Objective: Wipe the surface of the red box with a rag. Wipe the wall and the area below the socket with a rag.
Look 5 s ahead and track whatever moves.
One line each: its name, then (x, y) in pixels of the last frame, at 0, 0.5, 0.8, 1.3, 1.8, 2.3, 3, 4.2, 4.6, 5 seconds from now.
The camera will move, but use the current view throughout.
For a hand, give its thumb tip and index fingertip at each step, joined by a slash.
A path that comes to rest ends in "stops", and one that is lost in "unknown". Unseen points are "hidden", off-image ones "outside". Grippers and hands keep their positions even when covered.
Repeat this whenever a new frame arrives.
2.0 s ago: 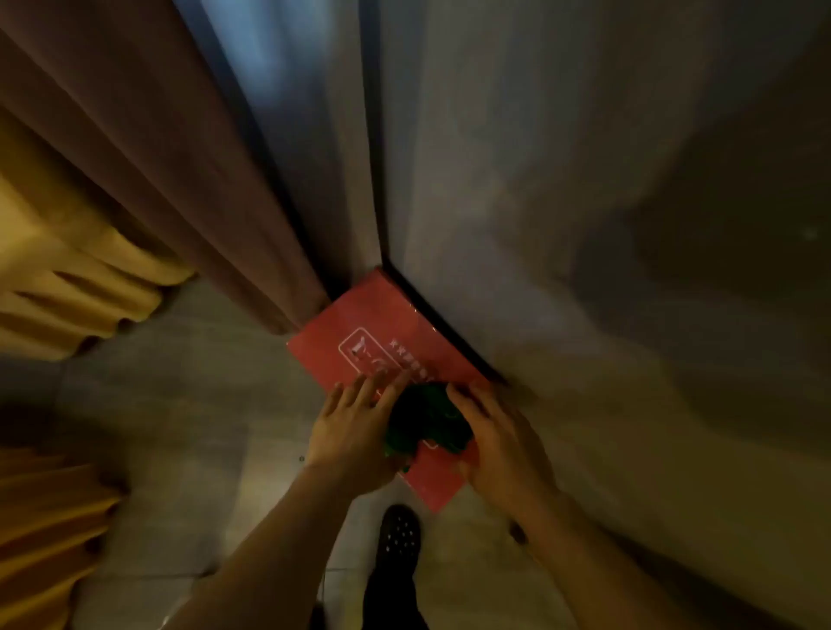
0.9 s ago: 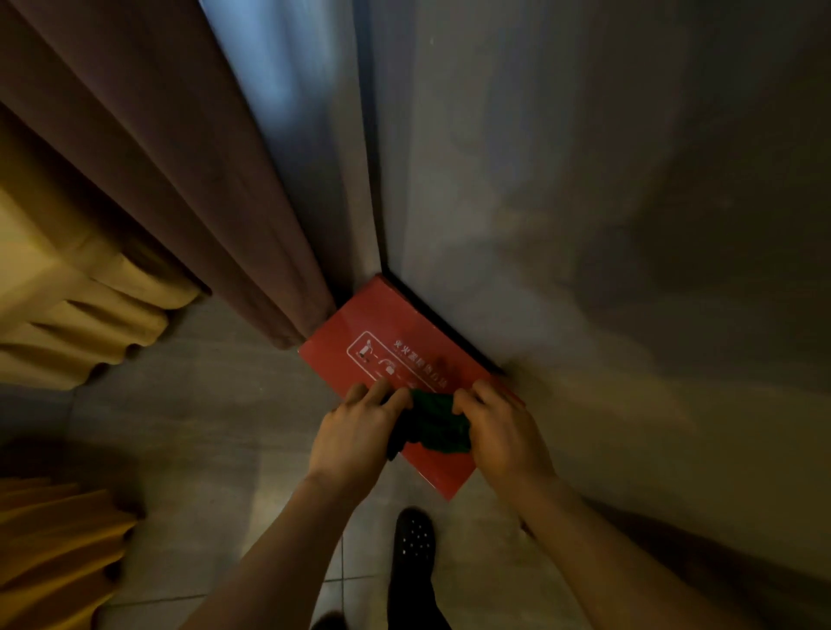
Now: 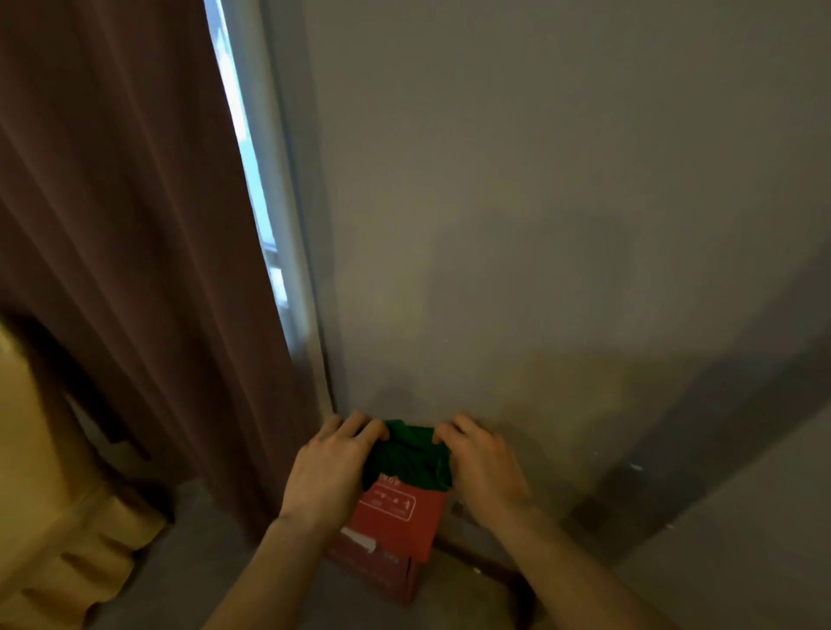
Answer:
green rag: (408, 455) (527, 489) (630, 529) (721, 573) (615, 524) (547, 558) (493, 600) (475, 596) (474, 593) (482, 596)
left hand: (370, 463)/(386, 435) (460, 484)/(500, 456) (554, 516)/(604, 492) (640, 559)/(684, 533) (566, 522)/(592, 496) (519, 554)/(533, 535) (466, 600)/(484, 584) (462, 598)/(473, 586) (474, 597)/(477, 583) (479, 620)/(463, 568)
right hand: (457, 460)/(438, 444) (591, 514)/(566, 482) (709, 556)/(680, 527) (806, 603)/(778, 569) (673, 548)/(650, 522) (581, 572)/(571, 558) (514, 607)/(508, 595) (480, 599)/(481, 585) (479, 607)/(478, 577) (485, 617)/(483, 587)

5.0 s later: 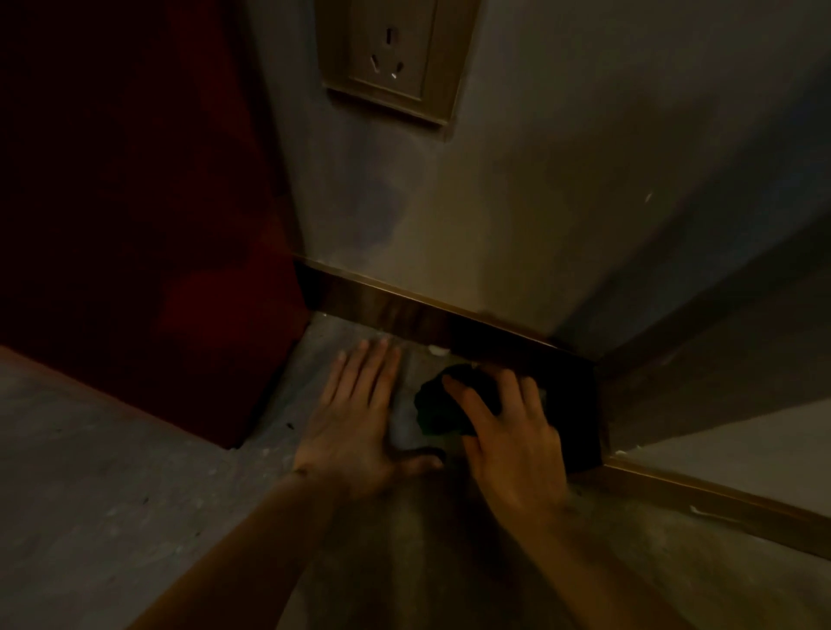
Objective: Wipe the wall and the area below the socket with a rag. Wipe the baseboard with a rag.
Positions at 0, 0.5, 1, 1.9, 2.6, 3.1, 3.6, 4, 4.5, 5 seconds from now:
green rag: (451, 401) (423, 377) (420, 365) (459, 383) (461, 406) (464, 446) (458, 479) (536, 532) (608, 576) (707, 620)
left hand: (446, 458)/(396, 342) (444, 452)/(384, 358) (443, 452)/(380, 359) (443, 454)/(384, 354) (441, 448)/(383, 345) (445, 462)/(460, 415) (420, 487)/(459, 443) (492, 531)/(541, 491) (549, 564)/(613, 531) (649, 612)/(703, 569)
right hand: (460, 449)/(454, 378) (433, 459)/(412, 378) (417, 367)/(407, 351) (483, 384)/(474, 377) (469, 445)/(459, 382) (481, 479)/(477, 417) (515, 496)/(500, 456) (593, 566)/(582, 514) (662, 607)/(659, 564) outside/(735, 601)

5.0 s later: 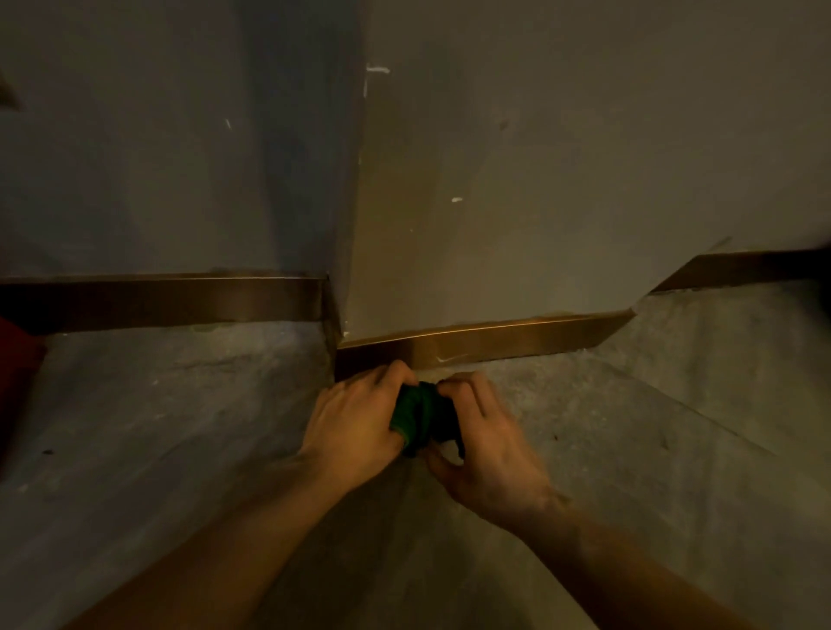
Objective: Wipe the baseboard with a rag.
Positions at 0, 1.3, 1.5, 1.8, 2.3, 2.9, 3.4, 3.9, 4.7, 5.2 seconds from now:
green rag: (425, 416) (429, 380) (455, 375) (476, 372) (522, 381) (474, 402) (527, 379) (649, 401) outside outside
left hand: (399, 433)/(414, 385) (443, 463)/(408, 388) (441, 465)/(409, 387) (442, 467)/(411, 387) (443, 466)/(416, 387) (467, 427)/(477, 352) (508, 390)/(528, 346) (614, 416)/(664, 362) (817, 365)/outside (795, 321)/outside
right hand: (421, 450)/(433, 393) (447, 398)/(442, 369) (473, 393)/(468, 362) (490, 390)/(486, 356) (529, 398)/(536, 363) (477, 405)/(478, 376) (537, 400)/(543, 361) (670, 419)/(675, 383) outside outside

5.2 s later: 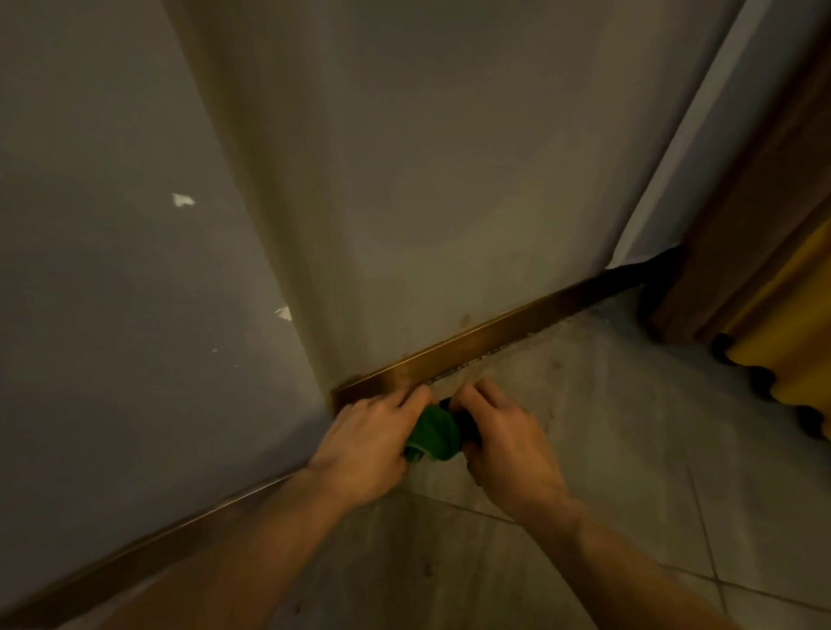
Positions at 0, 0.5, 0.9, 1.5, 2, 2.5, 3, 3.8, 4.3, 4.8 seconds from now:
green rag: (438, 431) (435, 404) (421, 397) (427, 394) (393, 410) (391, 407) (413, 394) (457, 378) (432, 397) (439, 399)
left hand: (414, 451)/(437, 405) (424, 422)/(431, 382) (416, 410)/(416, 380) (438, 433)/(382, 393) (432, 443)/(382, 410) (438, 440)/(381, 413) (436, 439)/(381, 411) (435, 439)/(398, 404) (443, 425)/(404, 376) (425, 409)/(424, 386)
right hand: (461, 437)/(448, 411) (464, 431)/(422, 379) (441, 427)/(398, 393) (450, 408)/(426, 384) (403, 434)/(387, 406) (412, 419)/(387, 404) (439, 408)/(414, 393) (475, 394)/(456, 368) (444, 405)/(426, 383) (452, 410)/(442, 386)

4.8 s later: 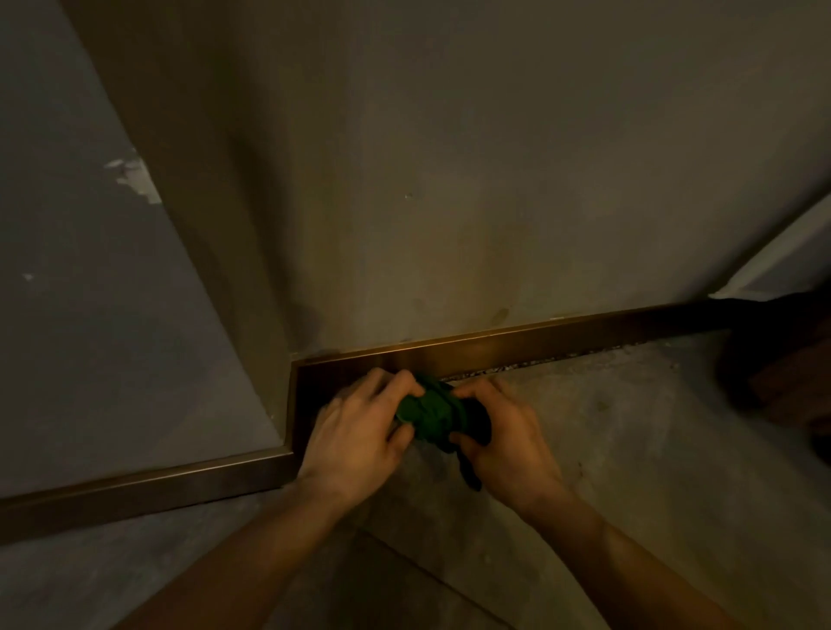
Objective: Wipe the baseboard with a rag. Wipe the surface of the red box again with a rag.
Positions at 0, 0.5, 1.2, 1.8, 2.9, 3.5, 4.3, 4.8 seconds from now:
green rag: (439, 417) (444, 420) outside hidden hidden hidden hidden hidden
left hand: (414, 426)/(422, 393) (404, 440)/(419, 405) (640, 556)/(682, 353) unknown
right hand: (452, 437)/(448, 400) (486, 436)/(475, 409) outside unknown

